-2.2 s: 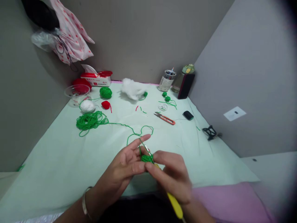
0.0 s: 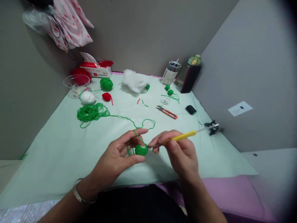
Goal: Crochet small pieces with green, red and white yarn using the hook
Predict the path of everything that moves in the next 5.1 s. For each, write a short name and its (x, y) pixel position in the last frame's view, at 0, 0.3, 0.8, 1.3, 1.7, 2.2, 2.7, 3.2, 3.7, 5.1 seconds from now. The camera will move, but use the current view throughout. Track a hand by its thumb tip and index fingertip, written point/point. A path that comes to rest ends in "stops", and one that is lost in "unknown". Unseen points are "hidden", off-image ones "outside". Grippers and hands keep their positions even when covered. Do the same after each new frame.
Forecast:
yellow-handled crochet hook: (181, 137) (184, 143) (169, 184) (189, 157) (180, 138) (189, 145) (175, 140) (179, 137) (175, 136) (186, 145)
left hand: (146, 156)/(146, 131) (145, 157)/(147, 134) (149, 148)/(143, 127) (147, 150)/(144, 125) (146, 152)/(146, 128) (140, 142)/(148, 132) (151, 158)/(149, 132) (148, 157)/(149, 134) (147, 155)/(149, 135) (147, 161)/(149, 134)
right hand: (169, 140)/(158, 143) (166, 146)/(155, 148) (150, 155)/(144, 151) (164, 151)/(158, 147) (168, 141)/(160, 142) (172, 142)/(165, 141) (162, 141)/(154, 142) (165, 140)/(156, 143) (160, 142)/(152, 145) (169, 147)/(163, 147)

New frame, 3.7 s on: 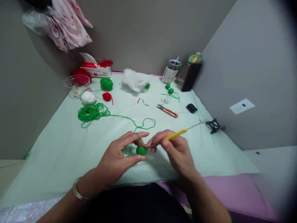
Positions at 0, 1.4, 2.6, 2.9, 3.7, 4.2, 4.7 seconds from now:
yellow-handled crochet hook: (175, 134) (187, 143) (182, 153) (176, 136) (178, 137) (178, 184) (190, 164)
green crocheted ball piece: (142, 151) (142, 154) (150, 155) (148, 153) (143, 154) (145, 147) (147, 152)
left hand: (147, 154)/(149, 134) (148, 160)/(149, 133) (155, 163)/(156, 139) (155, 161)/(154, 136) (152, 159)/(153, 139) (150, 150)/(150, 132) (152, 157)/(150, 129)
right hand: (160, 141)/(152, 144) (169, 146)/(163, 146) (161, 150)/(155, 149) (166, 137)/(160, 141) (163, 142)/(156, 147) (154, 157)/(146, 154) (162, 155)/(157, 151)

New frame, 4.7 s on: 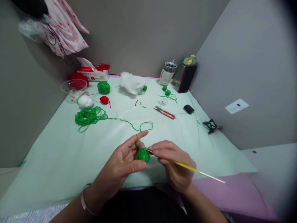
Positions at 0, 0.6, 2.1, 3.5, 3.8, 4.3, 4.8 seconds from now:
yellow-handled crochet hook: (185, 167) (174, 152) (177, 141) (187, 175) (186, 150) (166, 177) (189, 148)
green crocheted ball piece: (143, 155) (144, 154) (145, 158) (149, 160) (143, 159) (147, 154) (143, 154)
left hand: (148, 161)/(147, 131) (147, 158)/(146, 134) (154, 166)/(152, 140) (151, 160)/(151, 136) (150, 164)/(148, 135) (148, 151)/(147, 133) (142, 148)/(148, 136)
right hand: (158, 158)/(152, 154) (157, 150)/(150, 148) (165, 144)/(159, 147) (160, 162)/(156, 155) (168, 151)/(160, 151) (153, 153)/(147, 148) (172, 146)/(166, 145)

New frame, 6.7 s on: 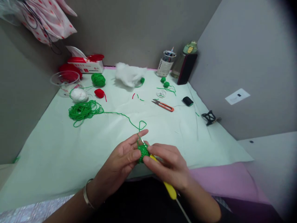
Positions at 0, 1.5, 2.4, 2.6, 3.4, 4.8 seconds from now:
yellow-handled crochet hook: (167, 183) (174, 136) (158, 179) (165, 184) (184, 155) (174, 145)
green crocheted ball piece: (143, 153) (140, 150) (142, 147) (144, 151) (141, 151) (144, 148)
left hand: (144, 148)/(147, 130) (148, 155)/(143, 128) (141, 145)/(137, 131) (145, 149)/(142, 128) (144, 152)/(143, 125) (144, 150)/(143, 129)
right hand: (147, 160)/(144, 158) (161, 140)/(153, 142) (145, 155)/(138, 154) (147, 161)/(142, 161) (162, 151)/(155, 147) (156, 145)/(149, 142)

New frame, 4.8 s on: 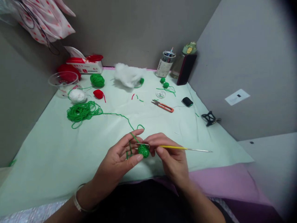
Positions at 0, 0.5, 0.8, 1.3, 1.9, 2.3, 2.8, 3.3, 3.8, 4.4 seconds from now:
yellow-handled crochet hook: (174, 147) (170, 155) (174, 145) (179, 139) (183, 148) (186, 154) (183, 147) (178, 139) (176, 143) (180, 151)
green crocheted ball piece: (144, 151) (144, 155) (143, 152) (142, 151) (145, 152) (139, 152) (138, 153) (142, 156) (143, 153) (140, 154)
left hand: (144, 152)/(142, 130) (147, 158)/(143, 131) (147, 155)/(143, 131) (147, 152)/(145, 134) (145, 151)/(147, 134) (144, 156)/(144, 130) (143, 157)/(140, 130) (140, 149)/(149, 137) (149, 158)/(145, 134) (145, 156)/(145, 140)
right hand: (156, 148)/(149, 144) (150, 155)/(145, 150) (158, 146)/(151, 145) (164, 144)/(156, 147) unknown

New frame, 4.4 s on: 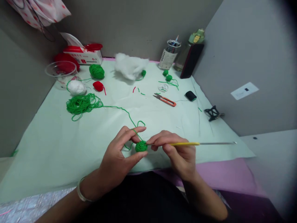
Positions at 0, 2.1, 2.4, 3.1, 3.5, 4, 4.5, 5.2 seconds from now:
yellow-handled crochet hook: (184, 144) (173, 168) (187, 170) (183, 131) (187, 136) (186, 140) (182, 147) (178, 145)
left hand: (147, 149)/(147, 133) (150, 146)/(143, 122) (146, 144)/(149, 127) (141, 134)/(150, 130) (142, 136)/(149, 136) (141, 134)/(147, 137) (146, 141)/(151, 136) (147, 147)/(143, 118)
right hand: (163, 145)/(153, 146) (152, 152)/(144, 147) (158, 154)/(151, 147) (170, 133)/(165, 136) (168, 132)/(162, 131) (167, 137)/(161, 136) (162, 142)/(155, 141) (159, 143)/(151, 142)

